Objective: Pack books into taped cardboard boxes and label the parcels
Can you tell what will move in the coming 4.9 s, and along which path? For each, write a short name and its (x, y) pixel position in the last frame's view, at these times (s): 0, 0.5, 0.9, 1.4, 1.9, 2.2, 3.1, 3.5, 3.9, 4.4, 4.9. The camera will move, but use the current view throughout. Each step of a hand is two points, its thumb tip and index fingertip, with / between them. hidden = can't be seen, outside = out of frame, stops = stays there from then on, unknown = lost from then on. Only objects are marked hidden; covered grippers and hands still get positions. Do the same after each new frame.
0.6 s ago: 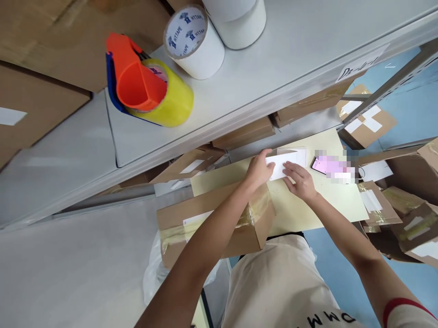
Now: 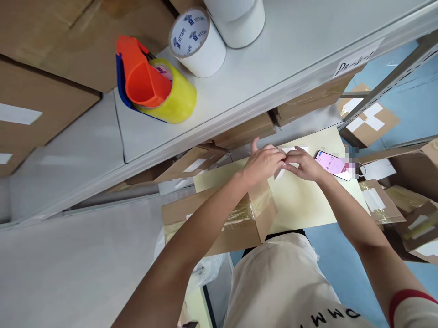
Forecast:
white adhesive label: (279, 164) (265, 161) (245, 151) (215, 192) (189, 252) (179, 267) (143, 305) (155, 308) (150, 289) (161, 284) (172, 244)
label backing paper: hidden hidden hidden hidden hidden hidden hidden hidden hidden (109, 292) (123, 247)
left hand: (282, 161)/(284, 166) (276, 151)/(275, 159) (257, 138)/(260, 144) (214, 179)/(222, 184) (166, 254)/(176, 245) (144, 293)/(146, 267) outside outside outside (133, 314)/(139, 313) (107, 256)/(102, 260)
right hand: (281, 167)/(281, 169) (286, 166)/(285, 169) (295, 156)/(297, 146) (261, 164)/(257, 160) (165, 271)/(178, 233) (161, 282)/(176, 252) outside outside outside/(158, 322) (137, 314)/(164, 296) (152, 290)/(187, 268)

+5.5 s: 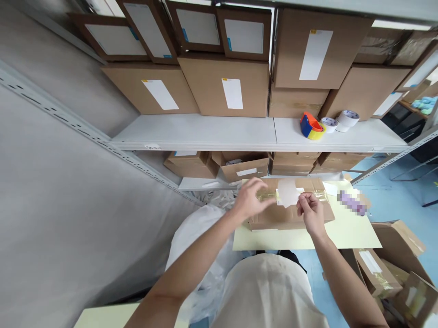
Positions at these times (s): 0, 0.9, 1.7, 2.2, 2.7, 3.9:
white adhesive label: (287, 192) (296, 189) (291, 194) (291, 197) (291, 195) (290, 200)
left hand: (272, 197)/(267, 187) (283, 187)/(279, 192) (277, 195)/(269, 186) (279, 200)/(274, 188) (287, 225)/(293, 203) (259, 199)/(253, 192)
right hand: (301, 194)/(301, 199) (312, 190)/(309, 191) (302, 190)/(301, 196) (304, 199)/(301, 198) (294, 218)/(293, 197) (319, 200)/(321, 197)

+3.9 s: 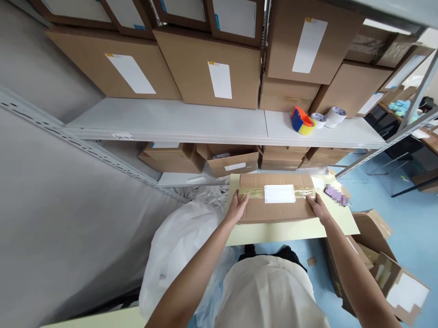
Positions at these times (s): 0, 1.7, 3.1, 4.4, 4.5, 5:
taped cardboard box: (277, 198) (394, 226) hidden hidden hidden hidden
white adhesive label: (279, 194) (399, 218) hidden hidden hidden hidden
right hand: (306, 194)/(308, 191) outside (253, 261)/(247, 254) outside outside outside

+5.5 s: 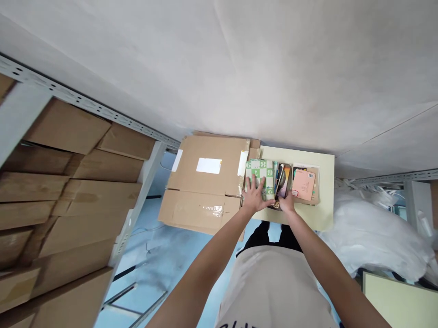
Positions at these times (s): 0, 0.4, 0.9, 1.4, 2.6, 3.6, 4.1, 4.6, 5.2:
book with dark illustrated cover: (283, 183) (283, 186) (293, 195) (271, 215) outside outside outside outside outside
left hand: (275, 201)/(263, 177) (273, 201)/(263, 175) (282, 197)/(271, 173) (267, 191)/(265, 182) outside outside outside outside outside
right hand: (278, 193)/(279, 190) (281, 193)/(285, 191) (298, 206)/(303, 200) (295, 226)/(294, 214) outside outside outside outside outside

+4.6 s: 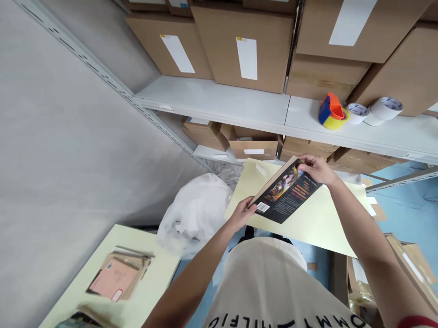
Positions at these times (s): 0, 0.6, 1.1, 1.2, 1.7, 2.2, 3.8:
book with dark illustrated cover: (285, 190) (298, 192) (295, 193) (294, 191) (284, 186) (276, 186) (255, 180)
left hand: (255, 203)/(261, 201) (269, 205)/(271, 203) (266, 206)/(266, 203) (265, 204)/(264, 201) (258, 204)/(265, 194) (261, 183)/(260, 180) (242, 193)/(243, 183)
right hand: (294, 166)/(291, 162) (322, 169)/(318, 165) (324, 166)/(317, 162) (320, 168)/(314, 159) (294, 167)/(291, 162) (299, 169)/(295, 162) unknown

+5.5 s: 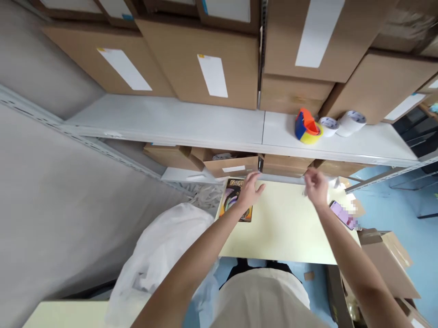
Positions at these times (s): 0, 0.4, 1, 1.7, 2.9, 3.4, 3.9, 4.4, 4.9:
orange and blue dispenser with yellow tape: (308, 128) (302, 128) (320, 175) (315, 224) (318, 224) stops
white foam wrap sheet: hidden hidden hidden hidden hidden hidden (177, 259) (164, 279) (129, 270)
left hand: (262, 183)/(262, 174) (304, 130)/(293, 123) (321, 190)/(307, 176) (313, 236)/(307, 228) (297, 251)/(292, 243) (239, 280)/(235, 269) (183, 270)/(177, 264) (177, 299)/(174, 296) (102, 297)/(109, 293)
right hand: (304, 174)/(303, 170) (314, 130)/(314, 130) (331, 192)/(332, 177) (322, 237)/(321, 229) (327, 234)/(335, 228) (279, 241)/(281, 227) (196, 269)/(190, 269) (189, 269)/(181, 274) (122, 259)/(141, 248)

